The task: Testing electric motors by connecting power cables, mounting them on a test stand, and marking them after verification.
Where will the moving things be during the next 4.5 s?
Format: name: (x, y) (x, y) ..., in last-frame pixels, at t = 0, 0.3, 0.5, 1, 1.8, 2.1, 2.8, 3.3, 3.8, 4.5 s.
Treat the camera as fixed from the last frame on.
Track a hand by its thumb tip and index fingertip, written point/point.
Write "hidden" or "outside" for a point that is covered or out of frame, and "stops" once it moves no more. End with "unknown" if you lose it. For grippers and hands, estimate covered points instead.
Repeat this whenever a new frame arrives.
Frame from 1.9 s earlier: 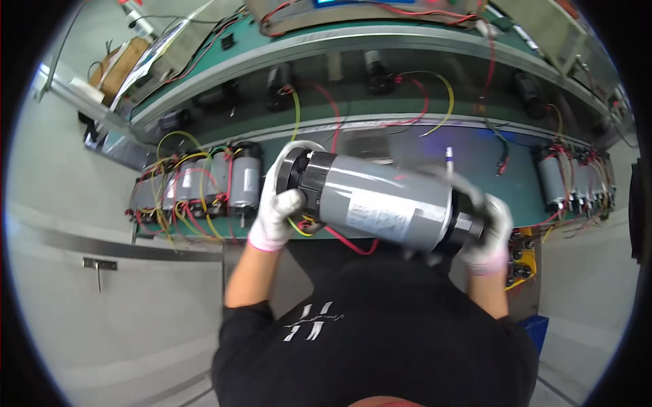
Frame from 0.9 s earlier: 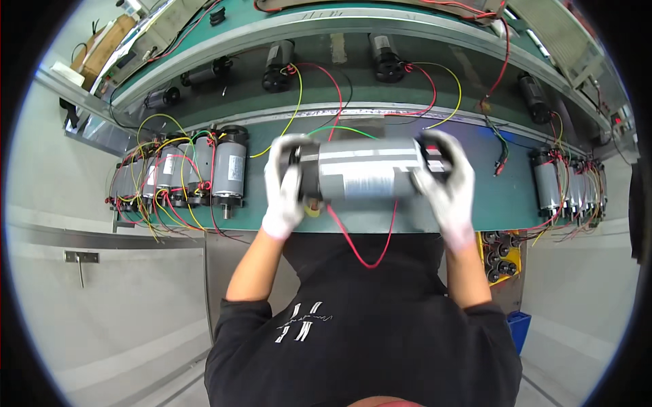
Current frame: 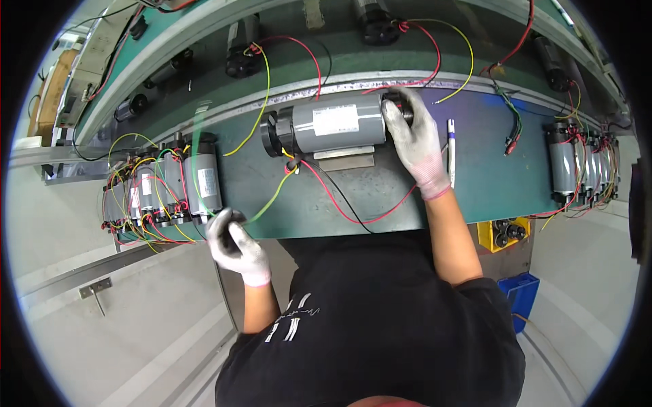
test leads with red and black alligator clips: (511, 146) (511, 146) (511, 146) (500, 145) (487, 173) (487, 177) (476, 207) (470, 218) (468, 220) (468, 215)
left hand: (230, 222)/(228, 211) (326, 269)/(321, 255) (360, 222)/(353, 201) (478, 220)/(489, 212) (432, 182)/(439, 170) (427, 186)/(435, 173) (431, 197)/(440, 187) (423, 207)/(432, 201) (425, 213)/(433, 207) (432, 211)/(436, 205)
right hand: (386, 107)/(390, 93) (344, 205)/(343, 181) (394, 257)/(384, 244) (513, 145)/(506, 127) (495, 185)/(486, 159) (494, 190)/(486, 162) (500, 211)/(490, 172) (498, 222)/(484, 185) (493, 223)/(482, 191) (491, 217)/(481, 190)

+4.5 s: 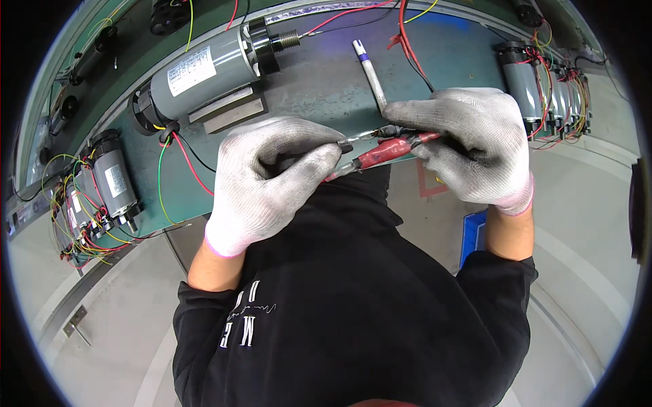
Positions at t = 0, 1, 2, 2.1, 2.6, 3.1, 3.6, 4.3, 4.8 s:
test leads with red and black alligator clips: (385, 150) (399, 100) (399, 100) (399, 100) (399, 100) (399, 100) (399, 100) (397, 112) (445, 13)
left hand: (327, 152)/(335, 144) (236, 39)/(220, 39) (230, 41)/(210, 50) (222, 41)/(203, 51) (238, 40)/(209, 58) (238, 38)/(211, 55) (240, 43)/(213, 58) (326, 186)/(328, 169) (264, 80)/(250, 22)

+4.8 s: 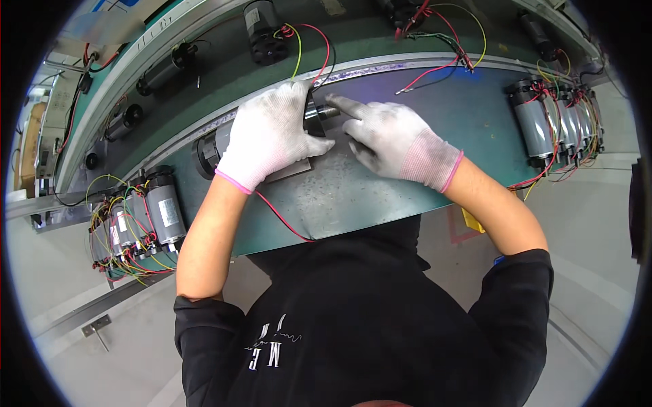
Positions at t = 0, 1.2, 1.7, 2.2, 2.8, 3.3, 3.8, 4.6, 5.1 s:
gray cylindrical motor with black ends: (260, 134) (256, 133) (256, 133) (256, 133) (256, 133) (256, 133) (258, 141) (270, 139) (177, 171)
white marker with purple band: hidden (200, 119) (183, 170) (184, 171) (163, 161) (159, 201) (431, 157) stops
small white and purple marker cap: hidden (214, 214) (246, 225) (240, 226) (223, 208) (224, 201) (409, 137) (397, 139) (404, 138)
left hand: (320, 140)/(305, 87) (217, 225)/(218, 211) (235, 234)/(228, 221) (229, 235)/(230, 220) (216, 217)/(213, 209) (236, 215)/(224, 195) (307, 146)/(299, 102) (302, 137)/(302, 84) (137, 157)/(172, 116)
right hand: (361, 144)/(354, 134) (222, 103)/(227, 94) (198, 178)/(204, 164) (201, 173)/(204, 157) (174, 155)/(182, 134) (210, 230)/(217, 194) (421, 147)/(418, 135) (415, 150)/(409, 136) (423, 150)/(420, 134)

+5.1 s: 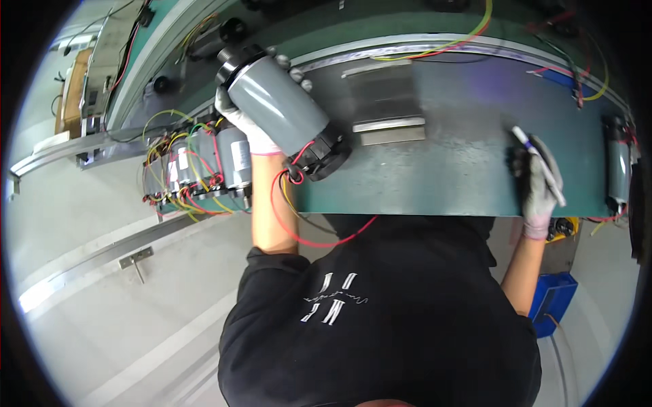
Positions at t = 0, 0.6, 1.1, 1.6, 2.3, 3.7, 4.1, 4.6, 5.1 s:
gray cylindrical motor with black ends: (280, 110) outside outside outside stops
gray cylindrical motor with black ends: (214, 40) (214, 40) outside (307, 14) (313, 22) (340, 330) (337, 331) (337, 345) (362, 130)
white marker with purple band: (541, 167) (538, 163) (465, 128) stops
small white and purple marker cap: (520, 134) (526, 125) (481, 99) stops
left hand: (220, 88)/(269, 46) outside outside outside (262, 28)/(263, 23) (236, 379)/(218, 348) (238, 374)/(213, 345) (240, 391)/(214, 366) (264, 126)/(280, 107)
right hand: (536, 155)/(534, 136) (524, 156)/(526, 146) (528, 146)/(533, 126) outside outside (481, 316)/(505, 294) (500, 294)/(533, 270) (509, 281)/(535, 270) (426, 101)/(440, 75)

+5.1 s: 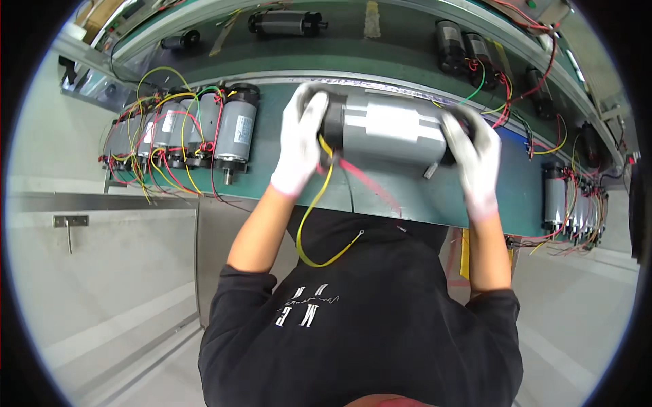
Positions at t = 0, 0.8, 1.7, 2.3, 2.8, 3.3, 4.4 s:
gray cylindrical motor with black ends: (389, 129) (378, 111) stops
test leads with red and black alligator clips: (531, 148) (531, 148) (531, 148) (531, 148) (511, 161) (503, 152) (488, 172)
left hand: (322, 95)/(330, 91) (365, 88)/(353, 83) (421, 245)/(417, 240) (479, 222)/(482, 227) (461, 164)/(465, 166) (458, 159)/(462, 158) (459, 181)/(458, 185)
right hand: (443, 120)/(449, 110) (463, 134)/(459, 127) (438, 252)/(436, 246) (546, 152)/(536, 128) (525, 163)/(518, 150) (506, 168)/(505, 151) (505, 183)/(498, 166)

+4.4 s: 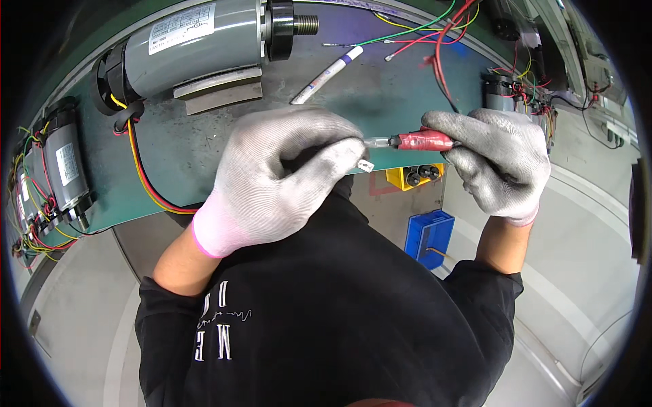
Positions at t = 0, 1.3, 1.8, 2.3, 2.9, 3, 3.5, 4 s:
test leads with red and black alligator clips: (423, 140) (400, 124) (410, 119) stops
left hand: (356, 148)/(357, 147) (279, 39)/outside (229, 7)/(209, 11) (336, 228)/(348, 215) (245, 3)/(220, 11) (257, 6)/(227, 15) (264, 6)/(224, 16) (258, 8)/(223, 13)
right hand: (451, 138)/(438, 106) (406, 134)/(406, 104) unknown

